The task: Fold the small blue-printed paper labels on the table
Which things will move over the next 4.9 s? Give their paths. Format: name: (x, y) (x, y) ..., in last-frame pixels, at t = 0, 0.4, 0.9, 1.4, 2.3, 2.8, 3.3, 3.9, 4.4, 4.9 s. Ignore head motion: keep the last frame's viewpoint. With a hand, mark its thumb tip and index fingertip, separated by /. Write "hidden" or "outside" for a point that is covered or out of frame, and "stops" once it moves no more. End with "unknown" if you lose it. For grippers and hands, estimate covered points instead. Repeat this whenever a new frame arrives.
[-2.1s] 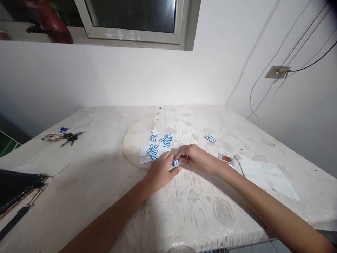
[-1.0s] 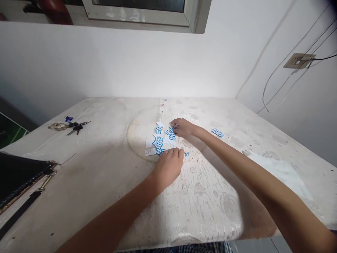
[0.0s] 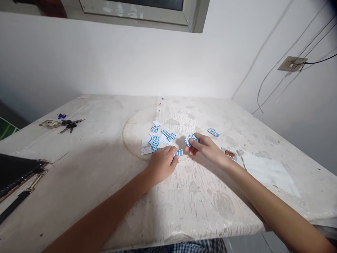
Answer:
blue-printed paper label: (191, 140) (191, 145) (187, 153) (186, 158) (193, 156) (194, 157) hidden hidden hidden hidden
left hand: (177, 155)/(175, 158) (177, 155)/(175, 157) (175, 157)/(176, 157) (173, 156)/(175, 158) (182, 159)/(180, 154) (175, 157)/(178, 153) (173, 155)/(176, 153) (173, 155)/(174, 161) (176, 155)/(176, 153) (168, 157)/(173, 159)
right hand: (187, 139)/(194, 145) (188, 143)/(185, 143) (182, 154)/(187, 154) (180, 159)/(184, 159) (186, 157)/(191, 158) (198, 159)/(190, 161) (186, 155)/(191, 157) (182, 155)/(180, 149) (184, 154)/(179, 154) (186, 139)/(182, 139)

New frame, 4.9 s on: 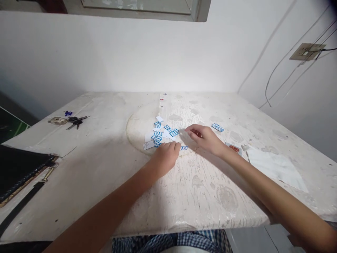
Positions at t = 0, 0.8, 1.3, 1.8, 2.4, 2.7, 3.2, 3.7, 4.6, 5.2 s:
blue-printed paper label: (174, 132) (186, 139) (183, 148) hidden hidden hidden hidden hidden hidden hidden
blue-printed paper label: (168, 129) (168, 129) (168, 129) (168, 129) (166, 127) (166, 127) (167, 125) (168, 122) (182, 144) (182, 140)
left hand: (170, 152)/(175, 154) (178, 150)/(177, 150) (179, 153)/(178, 149) (180, 151)/(177, 150) (178, 150)/(176, 152) (178, 150)/(176, 152) (179, 150)/(176, 152) (178, 150)/(176, 151) (176, 155)/(176, 155) (176, 150)/(175, 152)
right hand: (189, 134)/(184, 134) (189, 139)/(188, 142) (189, 147)/(181, 150) (186, 150)/(180, 147) (168, 132)/(166, 126) (169, 131)/(168, 128) (168, 133)/(166, 130) (167, 123)/(169, 124) (186, 149)/(187, 151) (193, 141)/(187, 137)

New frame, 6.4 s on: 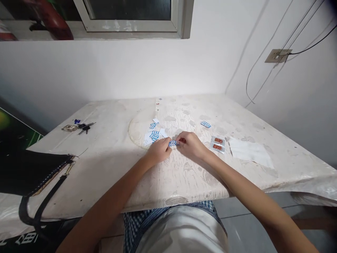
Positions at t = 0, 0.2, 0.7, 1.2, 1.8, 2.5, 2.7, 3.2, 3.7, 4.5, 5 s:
white-backed paper label: (162, 131) (162, 131) (162, 131) (162, 131) (162, 131) (162, 131) (162, 131) (162, 131) (162, 131) (157, 132) (171, 129)
left hand: (167, 147)/(169, 148) (167, 147)/(170, 148) (167, 147)/(170, 148) (170, 144)/(168, 148) (170, 145)/(171, 144) (170, 139)/(168, 145) (168, 139)/(167, 147) (168, 139)/(168, 146) (173, 144)/(171, 144) stops
right hand: (181, 143)/(176, 143) (180, 144)/(175, 144) (178, 145)/(172, 141) (178, 144)/(173, 142) (176, 143)/(173, 143) (175, 144)/(172, 144) (175, 144)/(172, 144) (177, 144)/(173, 144) (177, 145)/(174, 143) (161, 135)/(156, 131) (176, 131)/(169, 125)

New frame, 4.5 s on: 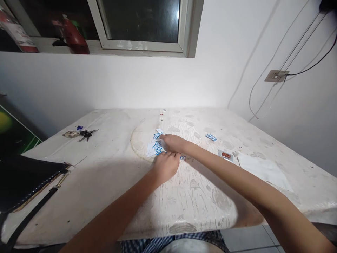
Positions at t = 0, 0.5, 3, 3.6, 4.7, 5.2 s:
white-backed paper label: (163, 143) (179, 140) hidden hidden hidden hidden
blue-printed paper label: (157, 145) (157, 145) (157, 145) (160, 145) (183, 154) hidden
right hand: (167, 146)/(161, 141) (183, 142)/(175, 135) (209, 138)/(197, 136) (168, 148)/(168, 149) (186, 156)/(188, 158) (185, 156)/(183, 156)

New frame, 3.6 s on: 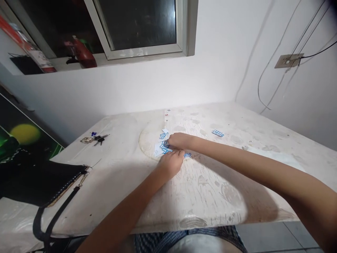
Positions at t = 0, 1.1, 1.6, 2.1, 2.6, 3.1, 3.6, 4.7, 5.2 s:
blue-printed paper label: (166, 144) (190, 151) hidden hidden hidden hidden hidden hidden hidden
white-backed paper label: (165, 131) (165, 131) (165, 131) (165, 131) (165, 131) (166, 129) (166, 130) (189, 148) (189, 148)
left hand: (183, 157)/(182, 159) (183, 155)/(183, 156) (183, 154)/(183, 154) (184, 154)/(185, 154) (185, 153)/(183, 156) (182, 154)/(182, 156) (182, 152)/(182, 155) (181, 154)/(184, 150) (184, 154)/(185, 152)
right hand: (174, 146)/(175, 148) (192, 153)/(195, 155) (192, 153)/(189, 153) (192, 154)/(189, 155) (192, 154)/(185, 153) (170, 135)/(164, 132) (166, 133)/(166, 134) (190, 154)/(193, 156) (192, 156)/(191, 157)

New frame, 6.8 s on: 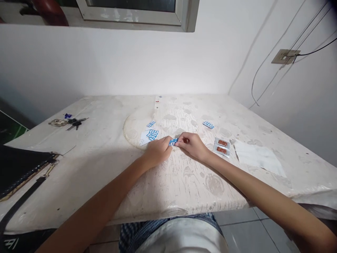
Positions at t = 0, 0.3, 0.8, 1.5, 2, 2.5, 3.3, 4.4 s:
blue-printed paper label: (151, 124) (151, 124) (151, 124) (151, 124) (151, 124) (160, 129) (178, 141) hidden
right hand: (175, 142)/(180, 145) (175, 143)/(176, 139) (180, 142)/(178, 142) (177, 143)/(177, 144) (180, 138)/(177, 136) unknown

